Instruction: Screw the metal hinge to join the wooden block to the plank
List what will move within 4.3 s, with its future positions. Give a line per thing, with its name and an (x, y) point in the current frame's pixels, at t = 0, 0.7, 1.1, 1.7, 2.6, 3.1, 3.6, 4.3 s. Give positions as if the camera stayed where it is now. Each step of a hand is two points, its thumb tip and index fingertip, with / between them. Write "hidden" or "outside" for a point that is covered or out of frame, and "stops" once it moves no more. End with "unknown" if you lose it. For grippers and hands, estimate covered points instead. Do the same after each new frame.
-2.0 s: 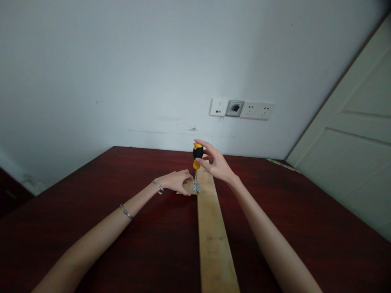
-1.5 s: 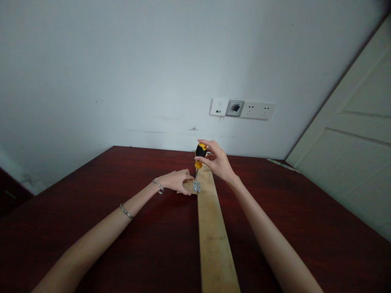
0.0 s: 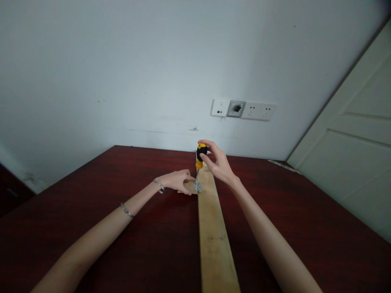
right hand: (201, 155)/(198, 143) (199, 157)/(198, 143) (199, 156)/(199, 142) (206, 155)/(209, 137) (204, 159)/(208, 138) (204, 160)/(207, 140) stops

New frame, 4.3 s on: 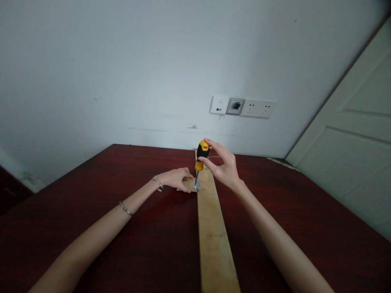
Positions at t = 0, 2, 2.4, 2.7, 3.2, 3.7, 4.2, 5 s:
right hand: (203, 159)/(204, 139) (202, 158)/(197, 139) (201, 158)/(195, 139) (199, 158)/(197, 140) stops

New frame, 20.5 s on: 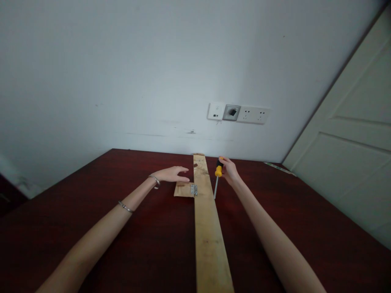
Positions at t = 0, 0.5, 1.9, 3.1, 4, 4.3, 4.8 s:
yellow and black screwdriver: (219, 173) (214, 178) (221, 170) (212, 150) (205, 155) stops
long wooden plank: (207, 223) (207, 223) (207, 211) stops
left hand: (189, 180)/(190, 171) (200, 173)/(201, 167) (199, 164)/(198, 160) stops
right hand: (219, 159)/(219, 157) (214, 164)/(214, 162) (221, 154)/(219, 150) (214, 145)/(222, 127) (205, 151)/(210, 134) (206, 151)/(210, 134) (210, 149)/(211, 133)

